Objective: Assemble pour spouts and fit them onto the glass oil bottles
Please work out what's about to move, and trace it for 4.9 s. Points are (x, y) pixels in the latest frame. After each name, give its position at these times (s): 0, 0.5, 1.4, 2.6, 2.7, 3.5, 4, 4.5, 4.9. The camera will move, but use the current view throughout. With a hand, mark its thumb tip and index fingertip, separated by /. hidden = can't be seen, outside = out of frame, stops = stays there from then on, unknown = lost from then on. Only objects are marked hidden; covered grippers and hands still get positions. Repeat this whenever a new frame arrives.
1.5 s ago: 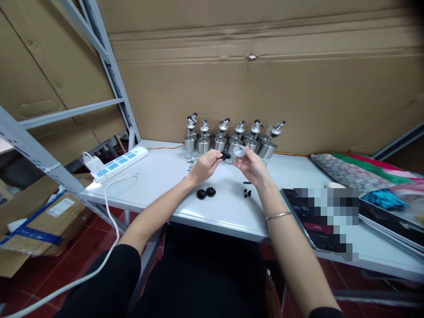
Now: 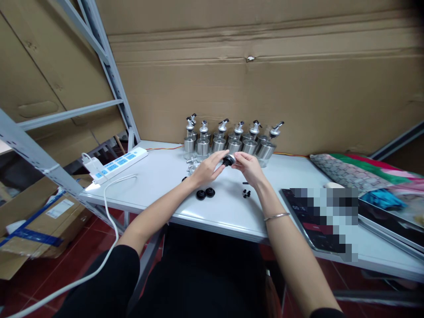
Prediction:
silver pour spout: (233, 159) (230, 160) (225, 159) hidden hidden (223, 157) (223, 159) (219, 158) (220, 159)
black round stopper: (228, 161) (227, 163) (223, 162) (222, 164) (222, 164) (222, 160) (218, 163) stops
black spout lever: hidden hidden hidden hidden hidden hidden hidden (252, 178) (240, 177)
left hand: (224, 166)/(230, 153) (224, 167)/(230, 157) (222, 163)/(227, 156) (220, 168)/(215, 170) (220, 168)/(214, 170) (220, 164)/(222, 157) (219, 165)/(225, 160) (214, 167)/(220, 163) (221, 163)/(220, 163)
right hand: (234, 152)/(232, 157) (231, 154)/(229, 160) (225, 160)/(225, 157) (222, 168)/(226, 163) (222, 169)/(226, 164) (224, 165)/(227, 160) (231, 167)/(231, 168) (251, 178)/(255, 182) (240, 173)/(241, 176)

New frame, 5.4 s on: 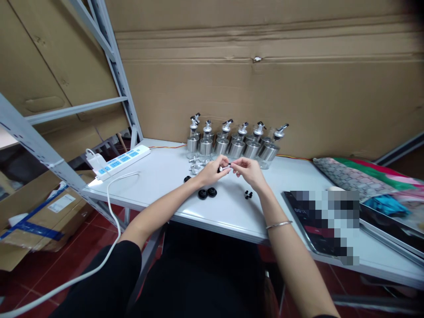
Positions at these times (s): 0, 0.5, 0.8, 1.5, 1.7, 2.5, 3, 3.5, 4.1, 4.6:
black spout lever: (229, 165) (231, 166) (230, 164) (231, 166) (231, 166) (228, 161) (225, 157) stops
left hand: (230, 170)/(229, 165) (229, 168)/(229, 158) (230, 166)/(227, 156) (230, 169)/(229, 160) (230, 168)/(230, 161) (229, 164)/(227, 160) (225, 158)/(222, 155) (228, 159)/(221, 157) stops
right hand: (229, 162)/(231, 166) (230, 162)/(231, 162) (230, 162)/(231, 161) (229, 163)/(230, 162) (229, 163)/(230, 162) (227, 166)/(231, 163) (226, 166)/(231, 166) (226, 164)/(230, 163) (219, 169)/(226, 164) (220, 167)/(226, 159)

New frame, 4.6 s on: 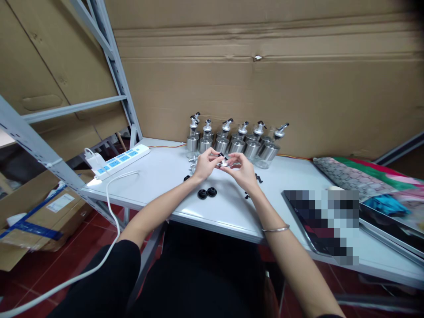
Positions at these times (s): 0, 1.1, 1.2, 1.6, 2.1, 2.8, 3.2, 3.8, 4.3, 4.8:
silver pour spout: (224, 163) (241, 161) (241, 160) (240, 162) (238, 162) (238, 161) (238, 161) (239, 161) (244, 160) (254, 156)
black spout lever: (223, 155) (239, 158) (238, 157) (237, 159) (235, 160) (236, 159) (236, 159) (238, 159) (243, 158) (252, 156)
black round stopper: (187, 178) (187, 178) (188, 178) (205, 182) hidden hidden (204, 178) stops
black round stopper: (212, 192) (212, 192) (212, 192) (212, 192) (212, 186) (212, 182) stops
left hand: (227, 158)/(218, 157) (197, 172)/(198, 169) (192, 181)/(195, 177) (207, 182)/(212, 182) (214, 189)/(214, 186) (214, 172)/(215, 163) (213, 156)/(209, 145) (214, 138)/(216, 128) (218, 121)/(217, 121) (221, 64)/(221, 63)
right hand: (220, 167)/(226, 158) (232, 157)/(238, 161) (231, 157)/(237, 161) (230, 158)/(235, 161) (227, 160)/(231, 162) (228, 158)/(228, 159) (228, 157)/(228, 159) (229, 157)/(229, 160) (234, 154)/(234, 158) (246, 152)/(245, 152)

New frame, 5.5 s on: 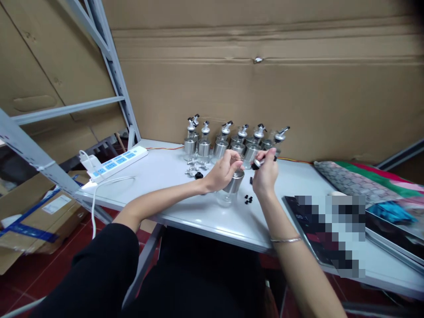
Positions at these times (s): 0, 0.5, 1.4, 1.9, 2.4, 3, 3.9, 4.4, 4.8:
silver pour spout: (258, 162) (253, 156) (248, 156) (248, 161) (240, 158) (213, 115) (209, 121) stops
black round stopper: (255, 166) (248, 159) hidden hidden (236, 161) (213, 119) hidden hidden hidden
black spout lever: (270, 157) (266, 147) hidden hidden (245, 148) (215, 106) (211, 116) stops
glass oil bottle with steel sleeve: (231, 185) (231, 189) (235, 186) (236, 192) (232, 178) (211, 138) stops
left hand: (243, 161)/(238, 161) (242, 176)/(238, 172) (244, 184)/(247, 175) (247, 186)/(241, 183) (242, 170)/(243, 157) (219, 122)/(214, 110) (211, 140)/(206, 123) (201, 161)/(203, 152) (199, 166)/(200, 159)
right hand: (276, 147)/(260, 160) (260, 136)/(247, 148) (259, 154)/(243, 158) (254, 158)/(243, 172) (267, 151)/(255, 147) (264, 145)/(257, 146) (263, 150)/(260, 151) (247, 157)/(244, 160) (248, 159)/(245, 162)

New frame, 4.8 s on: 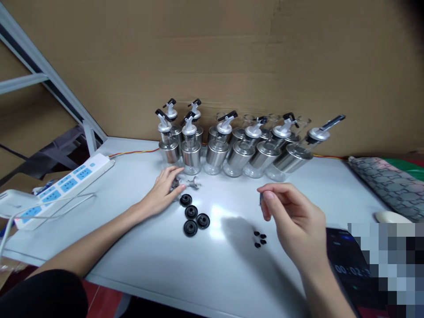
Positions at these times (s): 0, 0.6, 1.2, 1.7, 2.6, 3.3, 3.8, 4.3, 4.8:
silver pour spout: hidden hidden (207, 194) (212, 200) (235, 217) (224, 215) (226, 215) stops
small black nozzle cap: hidden hidden hidden hidden hidden (258, 245) (248, 225) (240, 198) (242, 211)
left hand: (184, 185)/(186, 171) (203, 195)/(210, 190) (194, 188)/(201, 188) (210, 196)/(204, 197) (234, 231)/(236, 219) (227, 229)/(228, 218) stops
right hand: (265, 193)/(258, 195) (232, 202)/(226, 201) (217, 208)/(208, 202) (222, 208)/(214, 209) (239, 205)/(237, 205) (263, 249)/(255, 244) (247, 225)/(247, 228) (241, 200)/(235, 197) (247, 216)/(241, 215)

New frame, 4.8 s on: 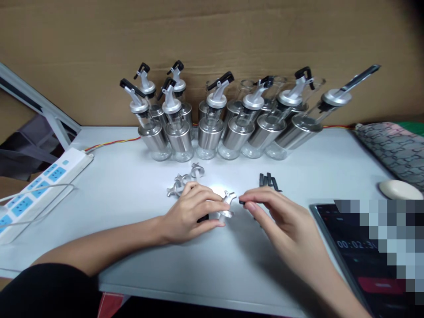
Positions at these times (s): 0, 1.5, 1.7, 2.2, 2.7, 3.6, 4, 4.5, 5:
black round stopper: (203, 216) (203, 216) (203, 216) (203, 216) (202, 217) (218, 202) (219, 198) (221, 195) (223, 201)
silver pour spout: (226, 208) (226, 201) (227, 202) (229, 208) (233, 200) (239, 209) (232, 215) (235, 211) (241, 191)
small black nozzle cap: (242, 201) (237, 190) (238, 190) (239, 195) (247, 188) (251, 197) (241, 206) (243, 206) (261, 188)
left hand: (225, 223)/(228, 209) (222, 216)/(226, 204) (223, 216)/(226, 204) (227, 224)/(227, 210) (208, 224)/(224, 201) (218, 207)/(225, 198) (218, 208)/(216, 205) (215, 203)/(221, 200) (215, 207)/(220, 206)
right hand: (248, 206)/(240, 206) (238, 189)/(233, 186) (240, 187)/(226, 187) (238, 193)/(226, 197) (245, 185)/(231, 190) (250, 192)/(235, 198) (242, 201)/(229, 205) (243, 203)/(231, 207) (260, 183)/(248, 181)

